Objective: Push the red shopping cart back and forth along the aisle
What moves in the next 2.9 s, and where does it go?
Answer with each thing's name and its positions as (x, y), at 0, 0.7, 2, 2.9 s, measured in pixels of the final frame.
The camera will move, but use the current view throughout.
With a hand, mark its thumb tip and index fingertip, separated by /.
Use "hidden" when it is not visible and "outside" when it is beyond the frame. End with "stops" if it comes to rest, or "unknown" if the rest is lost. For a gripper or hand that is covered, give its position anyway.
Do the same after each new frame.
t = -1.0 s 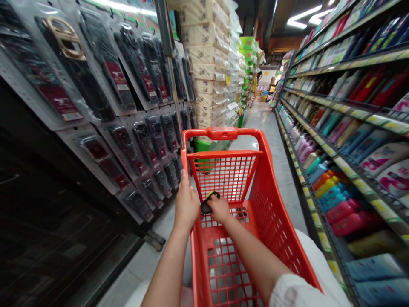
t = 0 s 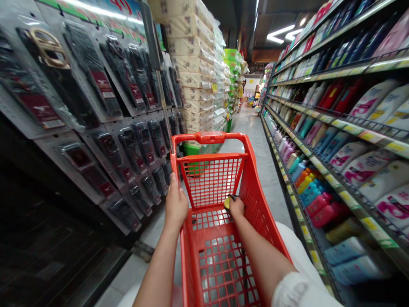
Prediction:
yellow and dark gray cleaning cloth: (229, 202) (204, 195) (239, 150) (171, 179)
left hand: (181, 189)/(174, 173) (181, 190)/(174, 172) (181, 186)/(174, 169) (155, 183)/(170, 176)
right hand: (232, 199)/(231, 198) (204, 195)/(207, 189) (236, 158)/(234, 157) (168, 180)/(167, 175)

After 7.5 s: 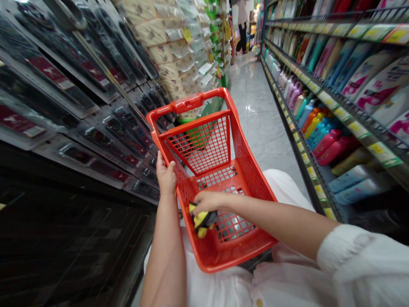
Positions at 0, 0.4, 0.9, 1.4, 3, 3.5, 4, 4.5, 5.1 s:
red plastic shopping cart: (214, 179) (214, 182) (217, 182) (219, 179) (217, 180) (216, 180) (217, 182) (221, 184) (221, 179)
yellow and dark gray cleaning cloth: hidden (201, 220) (193, 216) (212, 256) (237, 230) (229, 235) (218, 240) (249, 169) (227, 112)
left hand: (176, 161)/(160, 148) (174, 161)/(160, 149) (171, 157)/(161, 149) (178, 163)/(166, 146) (179, 160)/(165, 143) (175, 164)/(161, 145) (173, 164)/(159, 148) (178, 167)/(158, 151) (181, 168)/(162, 151)

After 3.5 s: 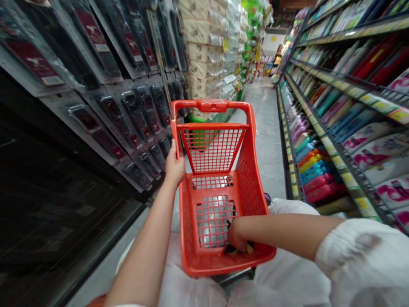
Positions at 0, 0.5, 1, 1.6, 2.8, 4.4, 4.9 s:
red plastic shopping cart: (217, 188) (217, 189) (222, 192) (224, 188) (224, 191) (228, 193) (224, 192)
yellow and dark gray cleaning cloth: (216, 246) (206, 249) (255, 187) (247, 127) (237, 156) (253, 213) (251, 177)
left hand: (183, 159)/(176, 137) (181, 158)/(173, 138) (186, 163)/(172, 141) (188, 165)/(176, 143) (198, 166)/(206, 156) (196, 167)/(202, 155) (196, 167)/(201, 155)

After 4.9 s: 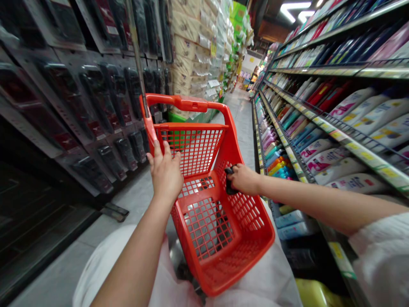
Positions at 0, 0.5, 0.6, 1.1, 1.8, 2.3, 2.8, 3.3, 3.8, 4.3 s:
yellow and dark gray cleaning cloth: (231, 179) (221, 160) (218, 156) (210, 182) (210, 180) (209, 178) (189, 180) (207, 179) (209, 179) (223, 235)
left hand: (176, 166)/(183, 153) (174, 167)/(176, 150) (174, 168)/(173, 149) (175, 169)/(172, 146) (175, 169)/(176, 147) (172, 170)/(175, 147) (172, 169)/(176, 148) (173, 168)/(178, 148) (174, 167)/(180, 148) (176, 168)/(182, 150)
right hand: (237, 190)/(239, 191) (224, 167)/(225, 168) (219, 163)/(220, 164) (212, 185)/(211, 186) (205, 186)/(203, 185) (207, 182)/(204, 180) (187, 189)/(184, 187) (205, 186)/(205, 178) (211, 184)/(208, 183) (237, 241)/(225, 236)

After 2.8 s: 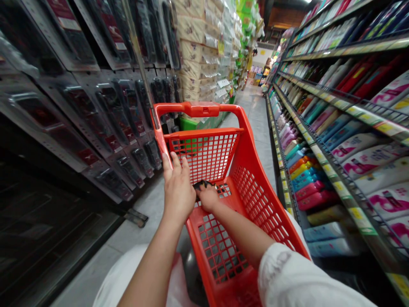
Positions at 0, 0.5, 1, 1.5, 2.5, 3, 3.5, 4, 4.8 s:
red plastic shopping cart: (222, 203) (222, 205) (221, 205) (221, 209) (221, 209) (225, 206) (223, 206) (222, 207) (192, 190)
yellow and dark gray cleaning cloth: (203, 187) (222, 184) (224, 185) (243, 249) (256, 219) (251, 148) (251, 150) (271, 202) (269, 171)
left hand: (184, 181)/(187, 157) (185, 179)/(189, 157) (185, 179)/(191, 157) (188, 179)/(193, 159) (189, 177)/(196, 160) (184, 181)/(200, 166) (185, 178)/(198, 166) (184, 174)/(197, 164) (245, 169)/(240, 158)
right hand: (202, 196)/(198, 194) (220, 193)/(220, 183) (227, 190)/(223, 188) (259, 258)/(245, 250) (262, 226)/(267, 233) (257, 152)/(249, 155) (257, 157)/(251, 159) (282, 212)/(268, 211) (269, 173)/(261, 163)

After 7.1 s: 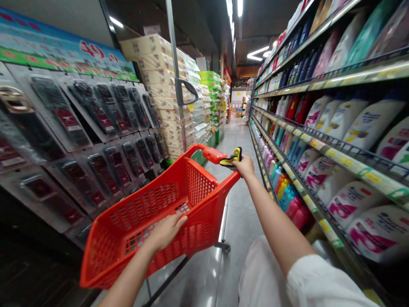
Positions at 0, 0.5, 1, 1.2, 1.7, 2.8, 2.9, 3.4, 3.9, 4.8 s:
red plastic shopping cart: (163, 213) (160, 215) (170, 203) (173, 199) hidden (183, 197) (183, 197) (187, 194) (185, 195) (183, 195)
yellow and dark gray cleaning cloth: (209, 185) (197, 202) (218, 167) (201, 188) (230, 164) (225, 208) (225, 212) (205, 232) (221, 197) (214, 185)
left hand: (187, 216)/(185, 226) (184, 208)/(190, 217) (190, 198)/(193, 210) (192, 192)/(197, 205) unknown

